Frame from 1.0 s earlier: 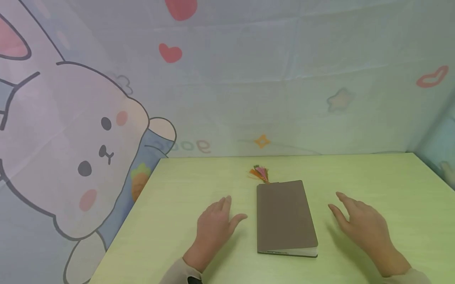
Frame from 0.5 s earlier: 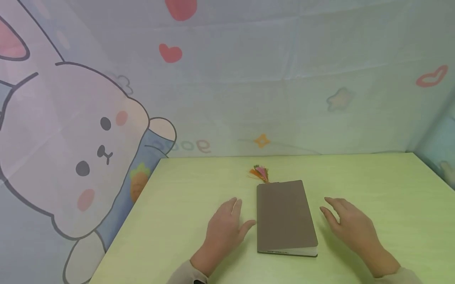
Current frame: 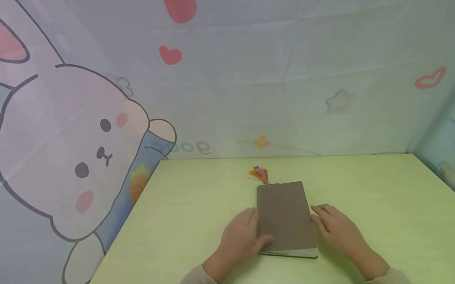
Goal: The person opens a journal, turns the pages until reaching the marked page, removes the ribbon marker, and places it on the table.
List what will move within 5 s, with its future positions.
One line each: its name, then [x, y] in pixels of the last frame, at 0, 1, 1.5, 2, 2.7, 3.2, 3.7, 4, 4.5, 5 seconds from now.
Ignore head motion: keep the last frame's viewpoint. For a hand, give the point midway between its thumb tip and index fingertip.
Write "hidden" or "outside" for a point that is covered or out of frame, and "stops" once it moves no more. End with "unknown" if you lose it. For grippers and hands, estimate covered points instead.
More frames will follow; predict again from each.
brown journal with white pages: [286, 219] [282, 216] [282, 216] [279, 215] [265, 219] [263, 220] stops
left hand: [261, 219] [270, 221] [274, 219] [252, 206] [226, 214] [225, 221] [226, 225] [229, 227] [234, 229] [243, 229]
right hand: [304, 209] [290, 197] [288, 196] [289, 205] [293, 227] [296, 230] [295, 232] [295, 231] [292, 228] [287, 226]

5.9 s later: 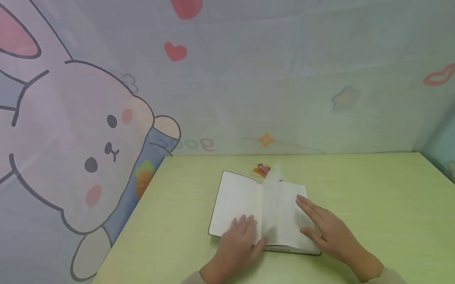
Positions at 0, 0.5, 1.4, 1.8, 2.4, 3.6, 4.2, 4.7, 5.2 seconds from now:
left hand: [256, 225] [243, 217] [226, 214] [227, 222] [228, 227] [248, 229] [254, 224] [239, 209] [229, 212]
right hand: [292, 211] [293, 208] [293, 226] [295, 228] [297, 228] [287, 220] [289, 214] [285, 216] [288, 219]

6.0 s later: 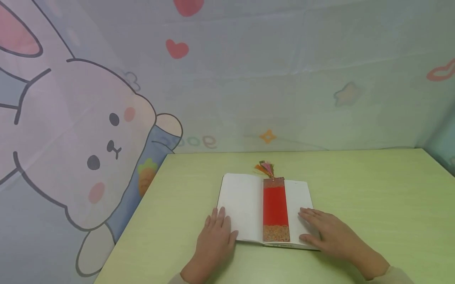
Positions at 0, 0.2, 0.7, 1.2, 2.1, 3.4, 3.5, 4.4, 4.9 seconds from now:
red bookmark with orange tassel: [275, 208] [275, 208] [275, 208] [275, 208] [276, 208] [316, 202] [319, 203] [340, 210] [341, 212]
right hand: [294, 220] [293, 216] [289, 204] [284, 202] [280, 201] [319, 194] [322, 195] [342, 201] [342, 202]

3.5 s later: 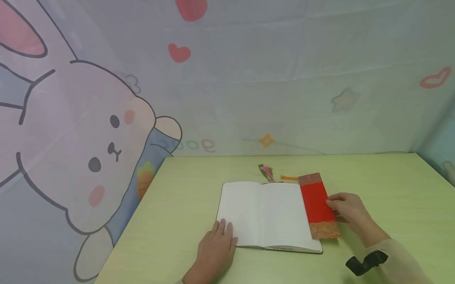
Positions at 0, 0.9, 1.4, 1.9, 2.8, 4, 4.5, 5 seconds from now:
red bookmark with orange tassel: [318, 205] [338, 212] stops
right hand: [320, 197] [339, 203] [339, 205] [340, 206] [314, 211] [297, 216] [291, 212] [290, 208]

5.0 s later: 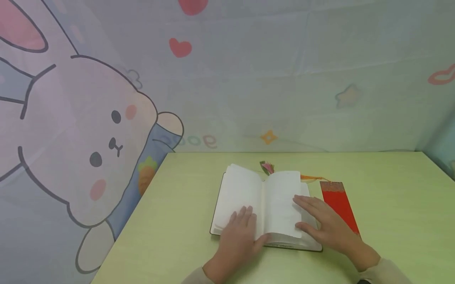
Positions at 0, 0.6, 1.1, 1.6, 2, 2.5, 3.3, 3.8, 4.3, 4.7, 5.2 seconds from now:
left hand: [257, 220] [249, 212] [235, 208] [235, 218] [233, 223] [233, 221] [247, 218] [250, 220] [256, 218] [255, 215] [239, 204]
right hand: [290, 208] [291, 208] [297, 215] [301, 218] [302, 220] [300, 220] [294, 216] [291, 217] [291, 218] [296, 207] [297, 209]

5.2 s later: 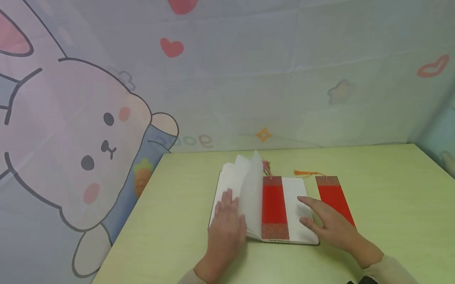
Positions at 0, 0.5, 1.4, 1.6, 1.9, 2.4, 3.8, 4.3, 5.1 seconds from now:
red bookmark with green tassel: [274, 207] [274, 207] [274, 207] [274, 207] [274, 207] [272, 211] [280, 212] [283, 211] [296, 199]
left hand: [236, 202] [230, 210] [236, 219] stops
right hand: [293, 205] [292, 209] [282, 201] [282, 202] [280, 203] [277, 204] [281, 206] [285, 203] [294, 188]

